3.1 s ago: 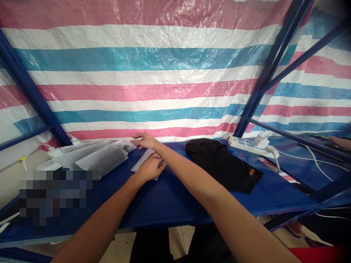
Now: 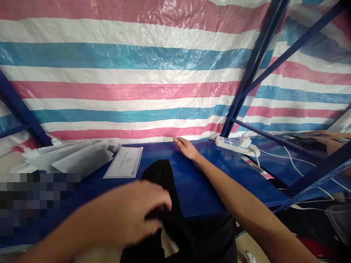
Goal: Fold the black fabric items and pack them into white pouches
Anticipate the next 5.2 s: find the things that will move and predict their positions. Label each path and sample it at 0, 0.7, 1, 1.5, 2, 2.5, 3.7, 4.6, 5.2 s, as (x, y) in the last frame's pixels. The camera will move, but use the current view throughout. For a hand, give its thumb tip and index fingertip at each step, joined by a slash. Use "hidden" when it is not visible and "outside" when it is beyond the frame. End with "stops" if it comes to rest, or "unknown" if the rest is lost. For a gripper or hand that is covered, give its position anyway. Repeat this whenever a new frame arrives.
black fabric hood with orange logo: (163, 194) (161, 173) (160, 169) (160, 164) (162, 159) (159, 155) (157, 152) (159, 159) (159, 159)
left hand: (159, 217)/(168, 212) (168, 161)/(169, 159) (168, 187)/(169, 169) (156, 142)/(156, 151) (163, 152)/(162, 147) (158, 163)/(164, 162) (154, 162)/(155, 163) (153, 156)/(150, 159) (159, 164)/(162, 161)
right hand: (175, 140)/(172, 141) (163, 155)/(163, 153) (164, 152)/(166, 147) (174, 136)/(169, 143) (163, 157)/(166, 147) (171, 171)/(164, 162) (169, 158)/(158, 154) (165, 156)/(162, 157) (164, 156)/(164, 156)

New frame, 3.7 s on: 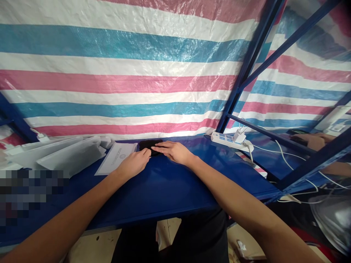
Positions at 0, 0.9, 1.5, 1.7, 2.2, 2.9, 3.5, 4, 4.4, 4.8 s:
black fabric hood with orange logo: (151, 148) (154, 154) (154, 154) (152, 153) (155, 154) (156, 153) (156, 155) (156, 158) (151, 153) (149, 151)
left hand: (148, 157)/(149, 159) (147, 152)/(144, 155) (154, 160)/(156, 157) (155, 164)/(157, 155) (152, 159)/(156, 153) (153, 157)/(154, 154) (156, 152)/(155, 154) (155, 162)/(159, 156) (153, 159)/(151, 146) (149, 155)/(146, 146)
right hand: (163, 153)/(152, 149) (159, 151)/(157, 153) (158, 152)/(159, 151) (158, 149)/(159, 149) (158, 159)/(155, 153) (160, 158)/(159, 153) (159, 151)/(161, 155) (163, 161)/(157, 155) (159, 154)/(156, 148) (158, 155)/(155, 149)

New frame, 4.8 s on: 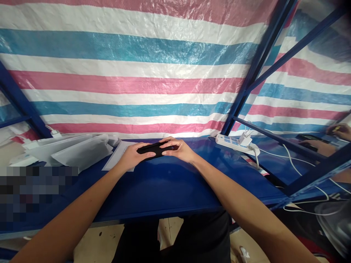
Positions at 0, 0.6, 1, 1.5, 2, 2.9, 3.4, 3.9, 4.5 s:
black fabric hood with orange logo: (155, 150) (154, 150) (154, 147) (165, 140) (160, 144) (165, 139) (162, 145) (159, 150) (154, 148)
translucent white pouch: (118, 156) (118, 156) (118, 156) (126, 155) (138, 140) (150, 124) (151, 133) (149, 142) (144, 148)
left hand: (154, 154)/(152, 146) (153, 151)/(152, 145) (150, 145)/(151, 141) (136, 153)/(132, 158) (138, 149)/(138, 143) (150, 152)/(161, 136) (149, 152)/(163, 141) (150, 154)/(158, 144) (147, 152)/(150, 141)
right hand: (164, 154)/(161, 148) (163, 151)/(162, 145) (162, 148)/(162, 143) (172, 138)/(176, 138) (169, 138)/(170, 140) (172, 135)/(170, 136) (166, 139)/(165, 140) (163, 141)/(160, 144) (160, 153)/(161, 137)

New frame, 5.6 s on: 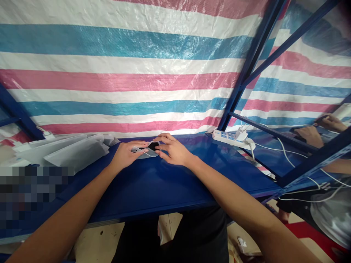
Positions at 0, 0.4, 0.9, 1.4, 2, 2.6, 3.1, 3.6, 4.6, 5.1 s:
black fabric hood with orange logo: (150, 148) (147, 150) (144, 149) (146, 150) (152, 153) (148, 150) (148, 150) (147, 155) (145, 148) (121, 115)
translucent white pouch: (144, 150) (143, 150) (142, 147) (145, 149) (150, 150) (148, 147) (147, 147) (146, 152) (144, 147) (117, 112)
left hand: (147, 150)/(149, 145) (144, 146)/(146, 145) (138, 139)/(137, 137) (147, 147)/(143, 132) (157, 154)/(156, 144) (141, 143)/(137, 137) (150, 143)/(151, 133) (154, 144)/(156, 144) (137, 139)/(141, 140) (119, 134)/(125, 136)
right hand: (157, 154)/(153, 150) (151, 161)/(151, 150) (157, 144)/(157, 135) (158, 142)/(160, 142) (158, 143)/(157, 144) (163, 141)/(163, 135) (162, 139)/(162, 137) (159, 145)/(159, 140) (163, 138)/(163, 134) (142, 104)/(145, 107)

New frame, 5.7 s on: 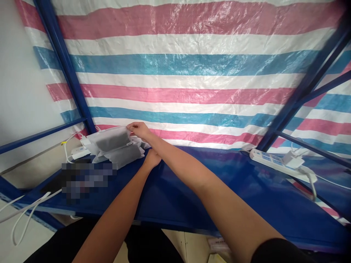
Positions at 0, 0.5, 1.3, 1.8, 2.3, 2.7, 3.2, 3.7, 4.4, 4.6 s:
translucent white pouch: hidden (137, 143) (175, 168) (190, 169) (203, 178) (195, 167) (223, 176) (173, 163) (173, 170) (169, 173)
black fabric hood with orange logo: hidden hidden hidden (180, 153) (181, 151) (189, 156) (189, 150) (199, 164) (194, 159) (193, 158)
left hand: (164, 148)/(164, 143) (163, 153)/(164, 156) (186, 157)/(187, 154) (166, 148)/(167, 149) (170, 150)/(172, 150) (187, 161)/(188, 157) (176, 150)/(177, 162) (158, 150)/(156, 150) (170, 158)/(167, 156) (173, 162)/(169, 153)
right hand: (126, 126)/(126, 129) (147, 141)/(147, 140) (185, 156)/(186, 156) (196, 151)/(200, 152) (192, 154)/(185, 152) (189, 160)/(187, 153) (186, 153)/(184, 154) (202, 160)/(202, 159) (204, 159)/(202, 151) (203, 151)/(206, 152)

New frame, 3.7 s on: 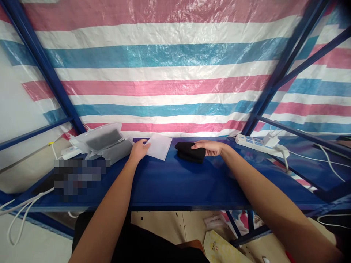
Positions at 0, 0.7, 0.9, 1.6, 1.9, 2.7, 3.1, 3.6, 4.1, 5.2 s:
translucent white pouch: (158, 147) (157, 152) (153, 154) stops
black fabric hood with orange logo: (190, 152) (186, 148) (186, 148) (188, 143) (194, 152) (192, 161) (191, 160) (192, 159) (211, 162) (211, 162)
left hand: (150, 143)/(149, 143) (163, 150)/(160, 148) (165, 152)/(162, 145) (164, 153)/(160, 146) (161, 149)/(158, 148) (168, 151)/(169, 148) (168, 150)/(169, 149) (163, 152)/(167, 150) (164, 151)/(167, 147) (158, 149)/(156, 144)
right hand: (191, 147)/(192, 147) (193, 147)/(192, 140) (193, 140)/(196, 141) (191, 146)/(188, 141) (194, 138)/(190, 134) (196, 142)/(193, 142) (194, 136)/(194, 136) (187, 147)/(183, 145) (251, 150)/(249, 150) (168, 136)/(169, 134)

